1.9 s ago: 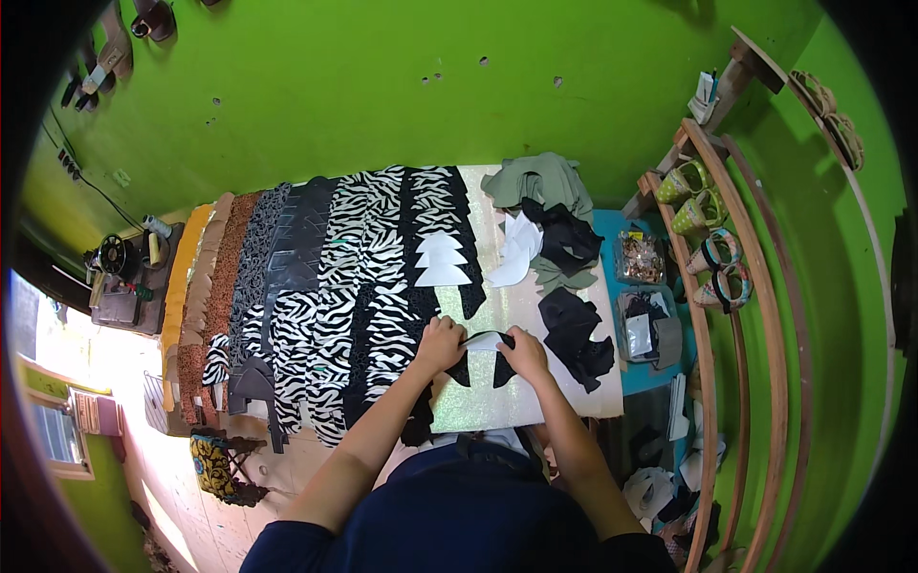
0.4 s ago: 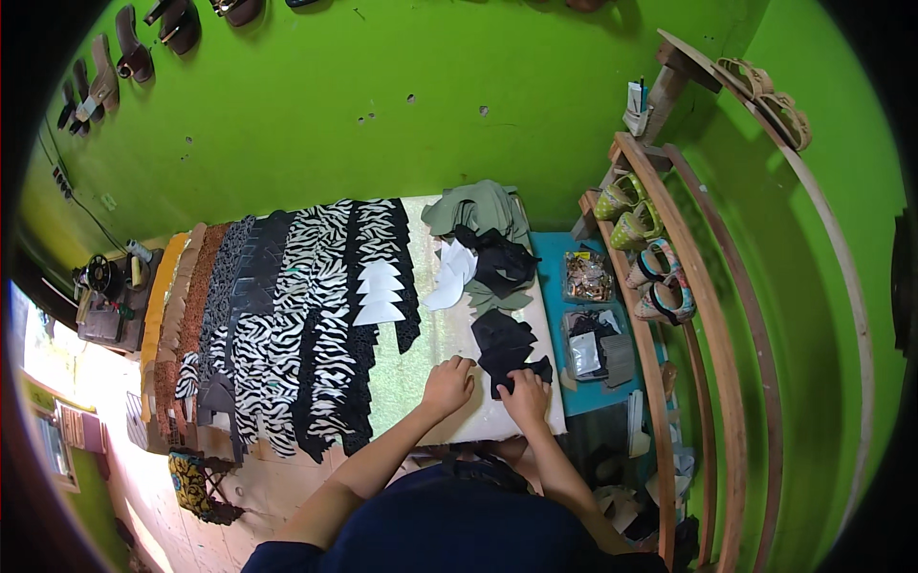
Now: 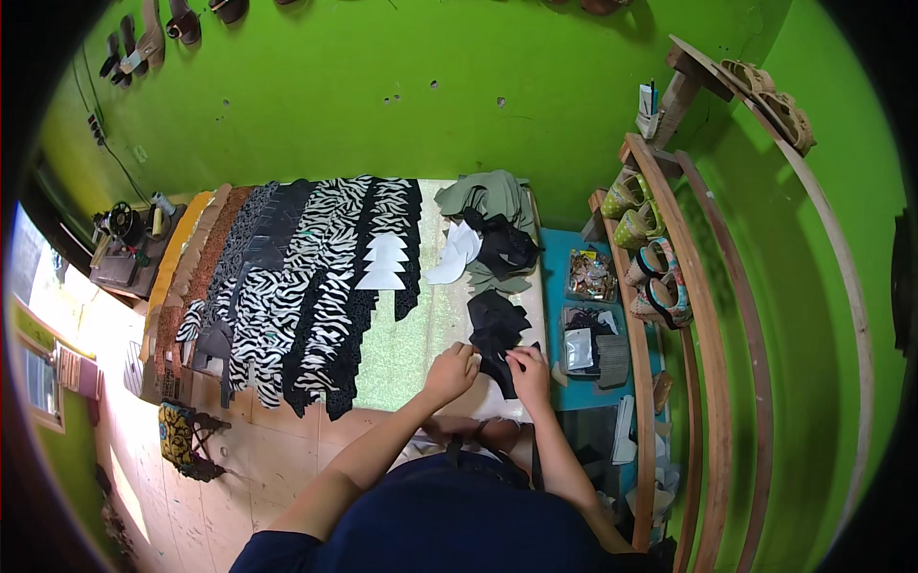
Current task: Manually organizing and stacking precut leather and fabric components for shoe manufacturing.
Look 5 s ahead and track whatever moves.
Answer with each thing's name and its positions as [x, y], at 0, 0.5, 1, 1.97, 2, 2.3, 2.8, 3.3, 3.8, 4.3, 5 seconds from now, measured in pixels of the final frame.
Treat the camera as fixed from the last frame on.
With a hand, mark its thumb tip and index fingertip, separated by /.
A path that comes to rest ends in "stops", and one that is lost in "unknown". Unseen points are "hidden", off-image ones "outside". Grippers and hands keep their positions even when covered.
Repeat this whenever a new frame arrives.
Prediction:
black U-shaped fabric piece: [496, 360] [482, 345] [442, 361] [414, 330] [416, 329] [426, 329] [432, 337] [428, 340] [431, 339] [409, 327] [404, 330]
left hand: [476, 367]/[475, 353] [475, 349]/[463, 344] [414, 352]/[412, 352] [401, 331]/[398, 329] [402, 331]/[400, 327] [421, 348]/[429, 324] unknown
right hand: [510, 357]/[510, 351] [493, 346]/[493, 340] [461, 375]/[464, 369] [435, 333]/[439, 332] [438, 333]/[442, 330] [439, 348]/[450, 328] [426, 377]/[443, 358] [448, 391]/[451, 375] [454, 366]/[448, 347] [435, 358]/[414, 342] [403, 365]/[384, 352]

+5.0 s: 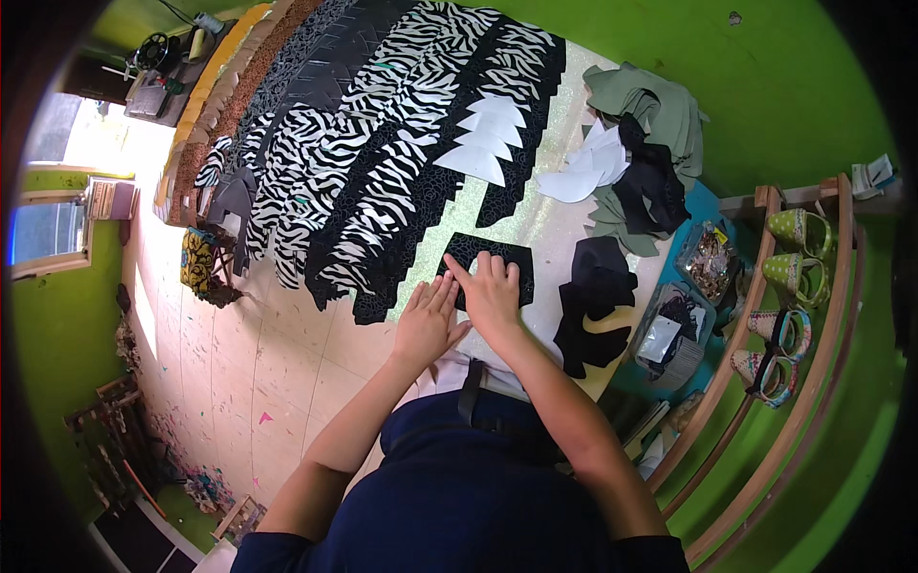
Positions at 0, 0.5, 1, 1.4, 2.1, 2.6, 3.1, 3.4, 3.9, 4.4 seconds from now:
black U-shaped fabric piece: [486, 249] [489, 248] [497, 249] [496, 251] [515, 270] stops
white half-moon piece: [565, 186] [565, 186] [565, 186] [565, 186] [549, 195] [518, 250] [497, 254] [492, 253] [497, 256] [500, 253]
left hand: [470, 322]/[454, 282] [462, 288]/[467, 262] [464, 279]/[474, 250] [471, 268]/[475, 252] [544, 223]/[542, 216] [501, 241]/[508, 234] [474, 261]/[460, 271] [473, 261]/[456, 265] [474, 262]/[459, 263] [471, 255]/[462, 224]
right hand: [468, 277]/[449, 254] [494, 282]/[476, 248] [505, 289]/[515, 253] [529, 281]/[544, 243] [564, 209]/[560, 208] [530, 248]/[538, 240] [512, 266]/[515, 268] [514, 265]/[523, 270] [519, 269]/[530, 274] [476, 279]/[489, 248]

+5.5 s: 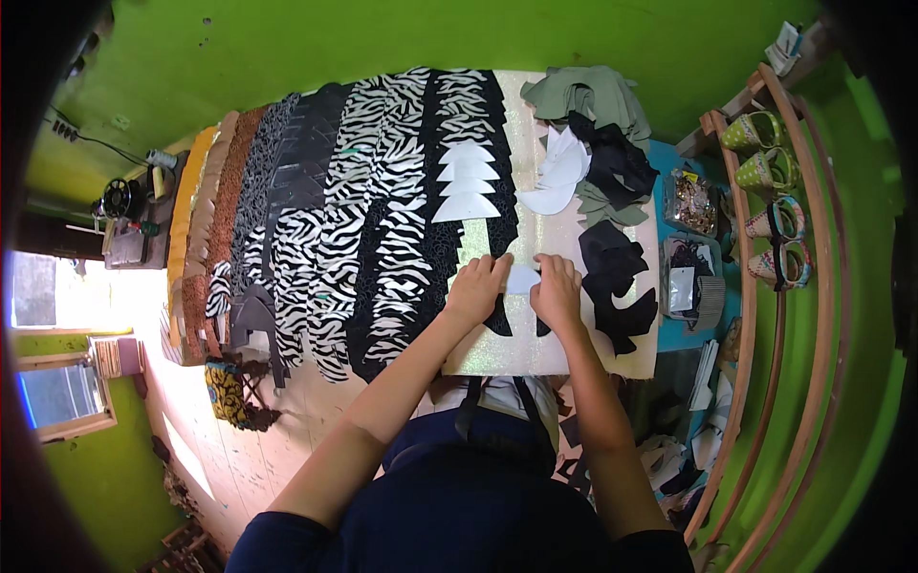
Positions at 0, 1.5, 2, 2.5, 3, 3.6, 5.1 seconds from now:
black U-shaped fabric piece: [536, 302] [496, 239] stops
white half-moon piece: [521, 279] [459, 216] stops
black U-shaped fabric piece: [620, 321] [615, 310] [608, 319] [535, 283] [530, 260] stops
left hand: [494, 284]/[509, 256] [569, 309]/[580, 286] [592, 321]/[589, 310] [502, 288]/[492, 272] [502, 275]/[504, 254] [523, 302]/[525, 270] [526, 295]/[537, 261]
right hand: [538, 282]/[539, 258] [580, 309]/[599, 289] [621, 323]/[622, 315] [561, 282]/[564, 269] [554, 283]/[557, 261] [528, 297]/[535, 267] [537, 295]/[544, 264]

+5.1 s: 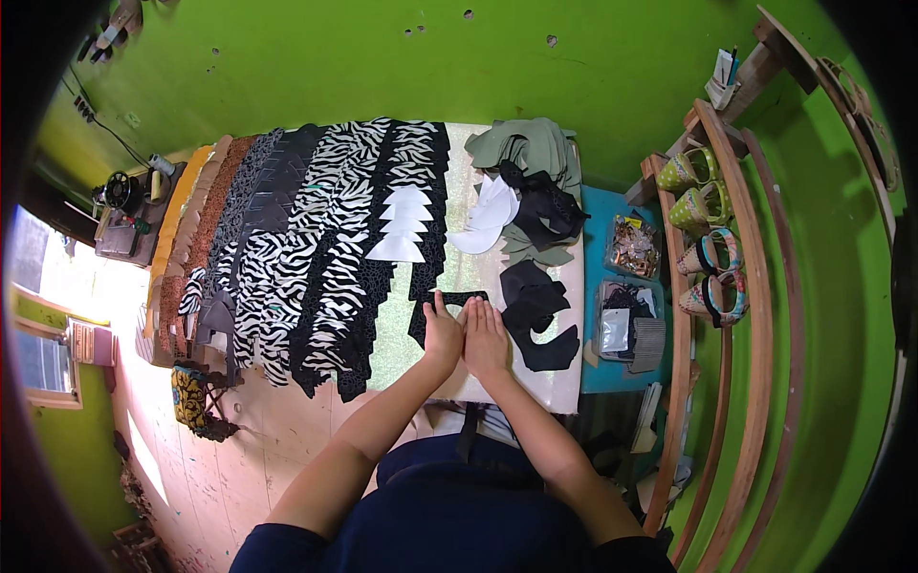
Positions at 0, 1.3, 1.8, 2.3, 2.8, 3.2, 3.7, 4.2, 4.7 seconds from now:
black U-shaped fabric piece: [455, 298] [472, 307] [472, 307] [472, 307] [472, 307] [472, 307] [471, 321] [471, 316] [424, 289]
white half-moon piece: [470, 241] [469, 248] [463, 289] [451, 298] [457, 300] [456, 301] [460, 301] [456, 304] [402, 266]
left hand: [459, 329]/[471, 299] [470, 269]/[459, 245] [445, 299]/[439, 300] [436, 306]/[431, 302] [426, 331]/[433, 310] [422, 331]/[433, 310] [447, 318]/[441, 296] [441, 315]/[439, 297] [382, 273]/[374, 252]
right hand: [466, 329]/[474, 301] [473, 259]/[465, 262] [478, 293]/[483, 288] [469, 307]/[478, 301] [430, 339]/[435, 302] [459, 337]/[472, 301] [476, 318]/[483, 289] [472, 307]/[474, 298] [429, 277]/[440, 264]

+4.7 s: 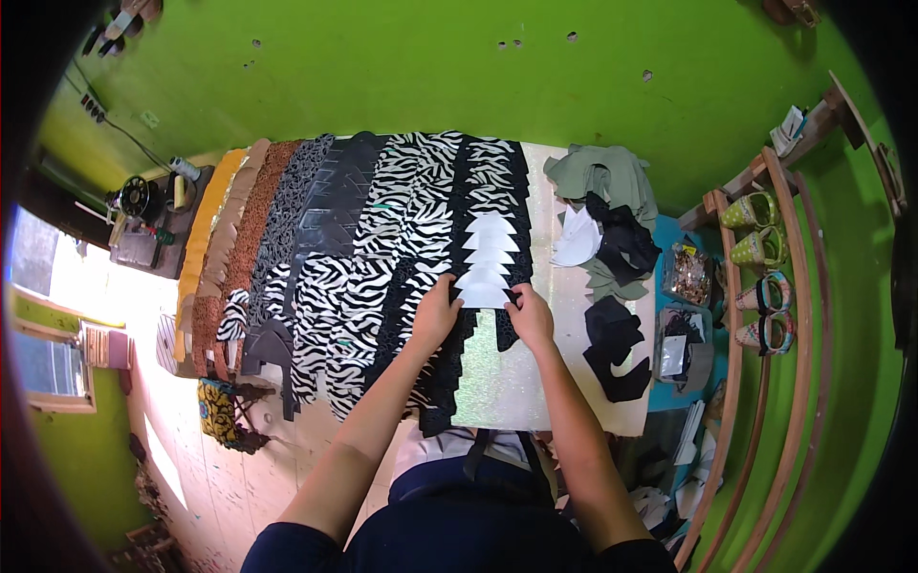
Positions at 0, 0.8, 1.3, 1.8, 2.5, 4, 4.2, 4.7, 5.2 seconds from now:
black U-shaped fabric piece: [618, 387] [622, 377] [632, 377] [615, 369] [534, 340] [551, 347] stops
white half-moon piece: [575, 251] [575, 251] [575, 251] [575, 251] [575, 251] [570, 246] [571, 255] [564, 287] [546, 316]
left hand: [459, 303]/[450, 280] [564, 365]/[573, 347] [599, 372]/[609, 355] [609, 361]/[606, 352] [507, 332]/[502, 326] [545, 278]/[546, 271] [544, 282]/[544, 275] [551, 270]/[553, 284] [541, 318]/[537, 317]
right hand: [506, 306]/[516, 293] [589, 361]/[609, 348] [602, 366]/[605, 364] [617, 368]/[613, 358] [563, 333]/[569, 320] [556, 264]/[560, 263] [590, 248]/[594, 248] [568, 299]/[571, 293] [559, 323]/[558, 324]

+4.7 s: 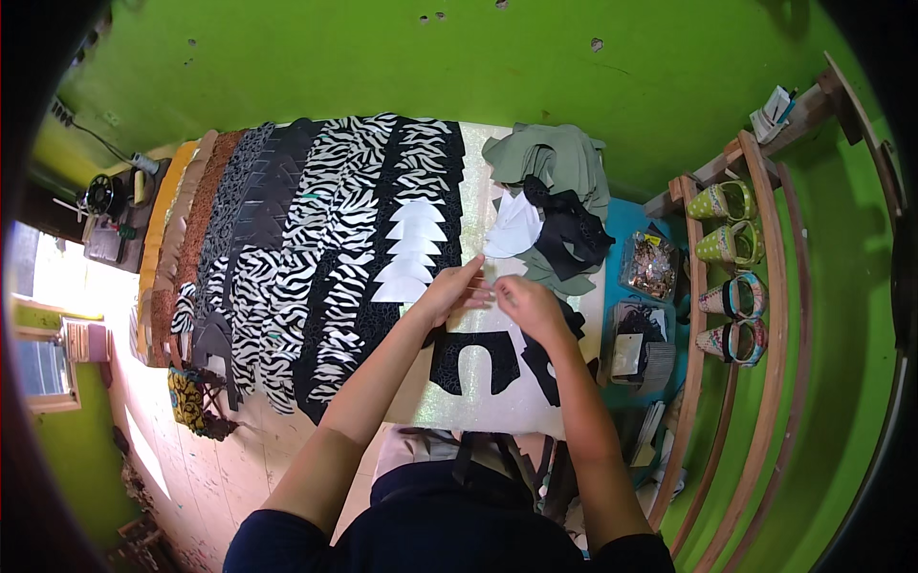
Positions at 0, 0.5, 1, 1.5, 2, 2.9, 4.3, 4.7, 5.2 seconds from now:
black U-shaped fabric piece: [475, 338] [475, 338] [475, 338] [475, 338] [475, 338] [491, 357] [425, 336] stops
white half-moon piece: [488, 282] [470, 309] [466, 334] [463, 338] [470, 337] [471, 335] [404, 308] [396, 309] [396, 309]
left hand: [477, 262]/[483, 276] [467, 313]/[465, 311] [450, 343]/[439, 344] [433, 345]/[423, 343] [436, 372]/[445, 348] [449, 360]/[449, 348] [387, 311]/[387, 287] [475, 362]/[485, 349] [519, 380]/[527, 367]
right hand: [496, 294]/[499, 287] [490, 319]/[490, 319] [489, 336]/[494, 332] [478, 358]/[473, 334] [482, 366]/[485, 335] [495, 340]/[502, 310] [443, 319]/[461, 306] [518, 366]/[531, 351] [542, 371]/[546, 369]

